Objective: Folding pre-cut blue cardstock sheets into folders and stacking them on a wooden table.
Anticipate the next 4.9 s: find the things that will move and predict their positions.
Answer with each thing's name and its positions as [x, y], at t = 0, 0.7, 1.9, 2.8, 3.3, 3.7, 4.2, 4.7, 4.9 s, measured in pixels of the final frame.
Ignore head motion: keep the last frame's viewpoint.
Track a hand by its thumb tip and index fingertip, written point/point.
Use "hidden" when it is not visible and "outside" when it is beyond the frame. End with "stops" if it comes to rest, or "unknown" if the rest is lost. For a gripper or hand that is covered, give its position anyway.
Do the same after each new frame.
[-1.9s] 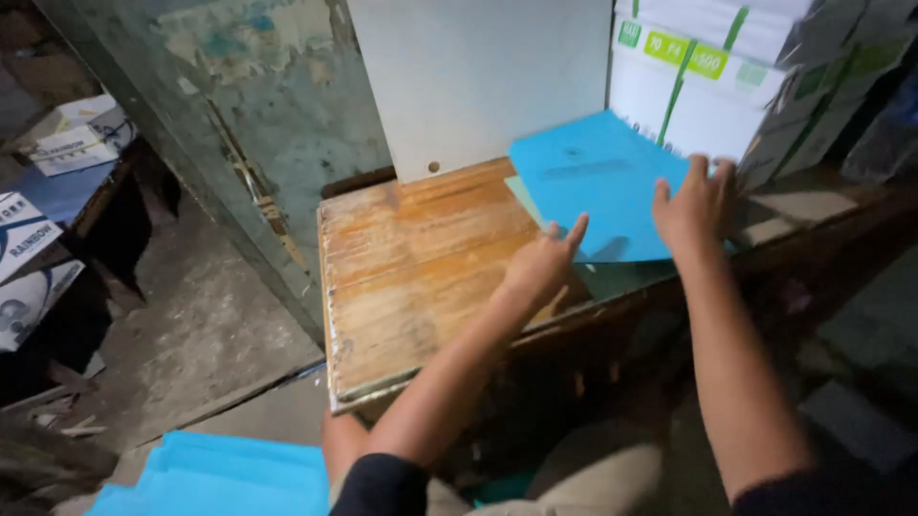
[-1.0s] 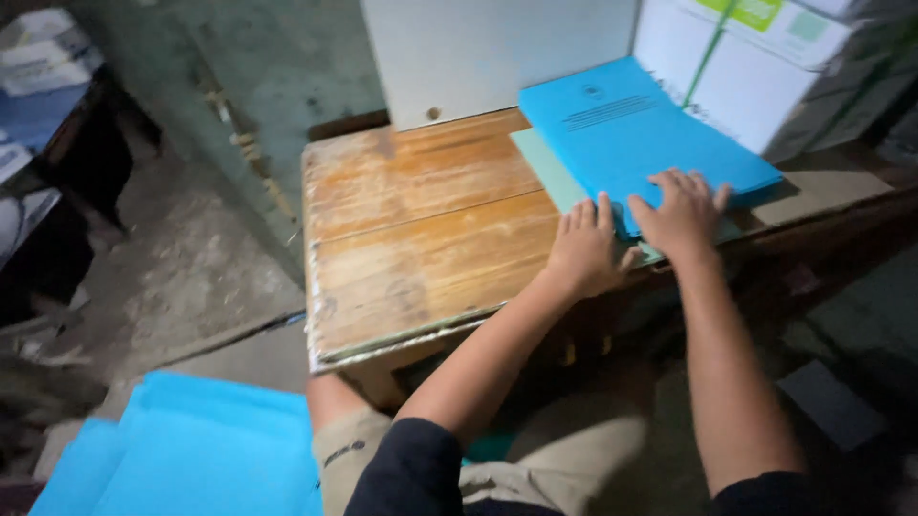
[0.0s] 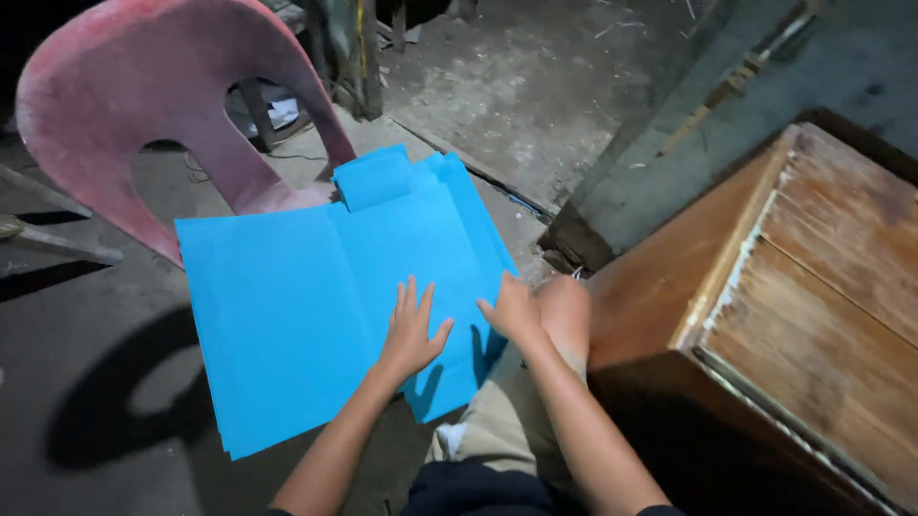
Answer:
blue cardstock folder: [351, 301] [350, 290] outside outside outside outside outside outside outside
left hand: [451, 322]/[432, 285] [435, 326]/[409, 301] [785, 409]/[796, 334] [849, 425]/[840, 344] [850, 416]/[837, 335] [850, 418]/[839, 335] [852, 418]/[837, 336] [852, 413]/[838, 336] [878, 393]/[854, 347]
right hand: [474, 304]/[502, 276] [479, 304]/[503, 272] outside outside outside outside outside outside outside

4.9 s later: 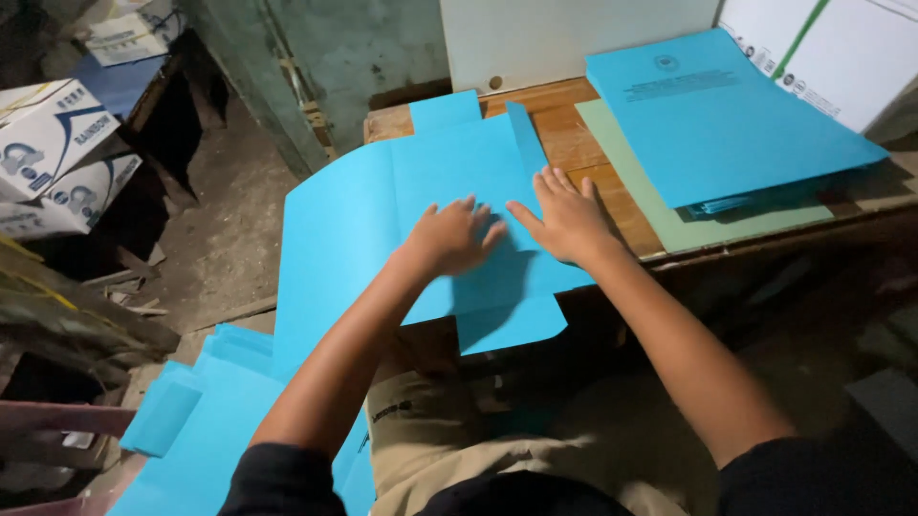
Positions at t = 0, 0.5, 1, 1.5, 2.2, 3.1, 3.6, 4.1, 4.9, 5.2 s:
left hand: [502, 229]/[489, 210] [579, 167]/[548, 145] [570, 133]/[530, 120] [545, 211]/[521, 184] [552, 234]/[536, 191] [549, 238]/[533, 194] [554, 238]/[534, 192] [549, 241]/[530, 193] [524, 315]/[513, 256] [528, 322]/[511, 258]
right hand: [506, 203]/[536, 181] [537, 215]/[539, 224] [534, 211]/[541, 193] [539, 223]/[537, 183] [515, 140]/[523, 124] [547, 209]/[554, 185] [569, 265]/[573, 232] [553, 310]/[560, 266] [540, 253]/[531, 233] [511, 270]/[514, 244]

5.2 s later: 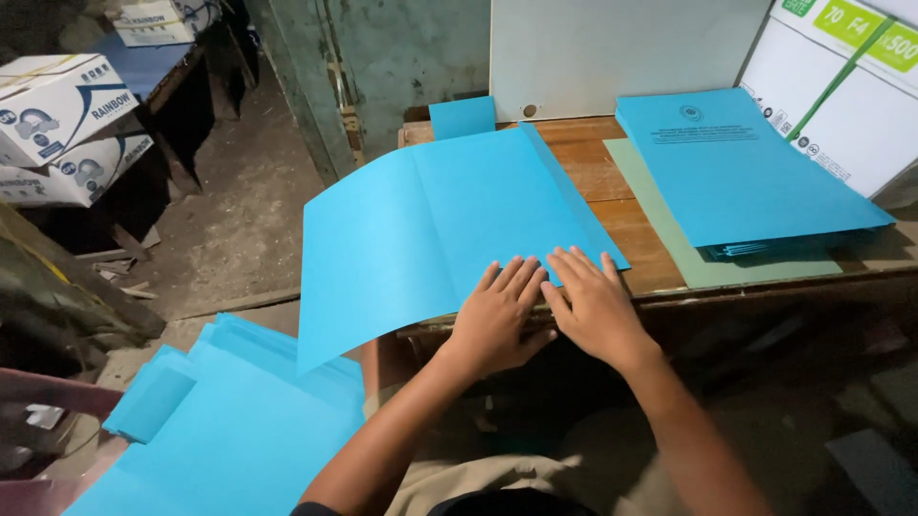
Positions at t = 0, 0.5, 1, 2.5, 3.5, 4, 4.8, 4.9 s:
blue cardstock folder: [448, 229] [452, 228] [452, 228] [450, 244] [465, 304] [468, 311] [476, 307] [476, 306]
left hand: [554, 337]/[542, 274] [541, 351]/[530, 286] [527, 359]/[521, 292] [556, 287]/[554, 276] [497, 199]/[449, 150] [512, 211]/[502, 193] [512, 213]/[486, 208] [509, 217]/[484, 206]
right hand: [543, 285]/[546, 261] [535, 289]/[554, 253] [545, 301]/[543, 278] [575, 250]/[589, 242] [570, 208]/[584, 204] [570, 209]/[582, 204] [530, 204]/[544, 189] [531, 204]/[546, 188]

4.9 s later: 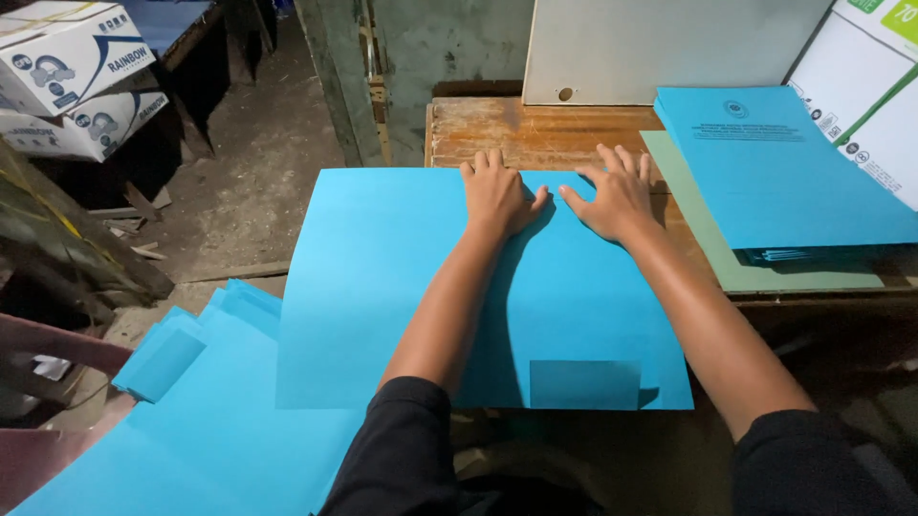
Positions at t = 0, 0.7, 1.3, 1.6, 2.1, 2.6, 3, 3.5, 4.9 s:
blue cardstock folder: [495, 290] [487, 297] [489, 293] [491, 281] [494, 236] [492, 234] [501, 230] [592, 234] [626, 226]
left hand: [536, 201]/[511, 187] [551, 197]/[536, 177] [608, 281]/[575, 227] [607, 264]/[577, 213] [575, 234]/[568, 212] [469, 356]/[440, 308] [477, 321]/[485, 322] [570, 348]/[585, 321] [520, 181]/[524, 162]
right hand: [561, 189]/[577, 173] [568, 187]/[578, 166] [569, 195]/[574, 172] [577, 200]/[576, 178] [592, 222]/[599, 199] [590, 228]/[597, 199] [636, 202]/[598, 199] [703, 156]/[660, 167] [555, 276]/[539, 248]

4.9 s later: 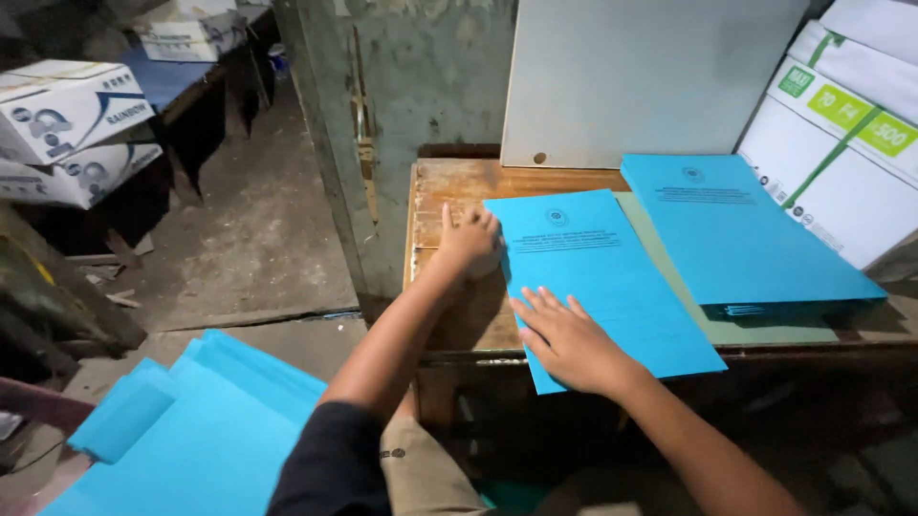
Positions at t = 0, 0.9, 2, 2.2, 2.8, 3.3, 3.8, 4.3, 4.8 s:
blue cardstock folder: [591, 284] [559, 243] [556, 251] [559, 287] [568, 318] [564, 318] [557, 320] [571, 319] [567, 320]
left hand: [493, 239]/[497, 222] [463, 272]/[486, 248] [503, 281]/[495, 248] [497, 310]/[491, 285] [537, 313]/[515, 265] [535, 312]/[516, 266] [534, 313]/[514, 267] [538, 289]/[508, 253] [539, 316]/[497, 261]
right hand: [523, 332]/[509, 304] [486, 272]/[479, 259] [573, 288]/[599, 259] [570, 338]/[604, 300] [558, 291]/[580, 259] [496, 235]/[513, 214] [527, 223]/[528, 210] [557, 259]/[584, 232] [559, 257]/[586, 232]

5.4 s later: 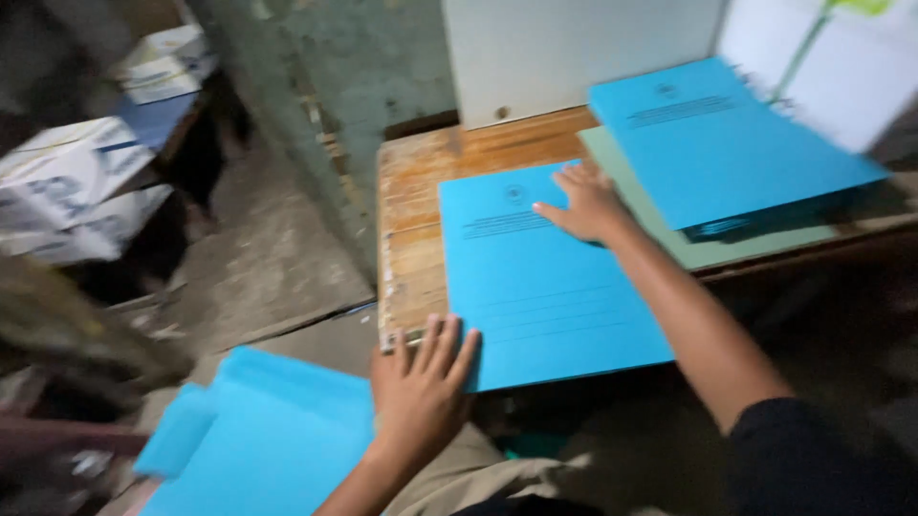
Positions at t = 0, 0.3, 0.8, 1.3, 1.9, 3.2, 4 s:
blue cardstock folder: [545, 272] [551, 251] [624, 207] [725, 152] [727, 131] hidden hidden
blue cardstock folder: [265, 444] [265, 444] [265, 444] [265, 444] [265, 444] [265, 444] outside
left hand: [468, 396]/[475, 333] [473, 359]/[480, 311] [537, 321]/[567, 265] [669, 262]/[709, 196] [730, 228]/[702, 182] [339, 454]/[308, 438] [343, 460]/[282, 436]
right hand: [536, 207]/[556, 173] [589, 177]/[586, 181] [694, 151]/[692, 142] [754, 200]/[780, 163] [713, 226]/[731, 187] [331, 446]/[345, 409] [283, 402]/[286, 403]

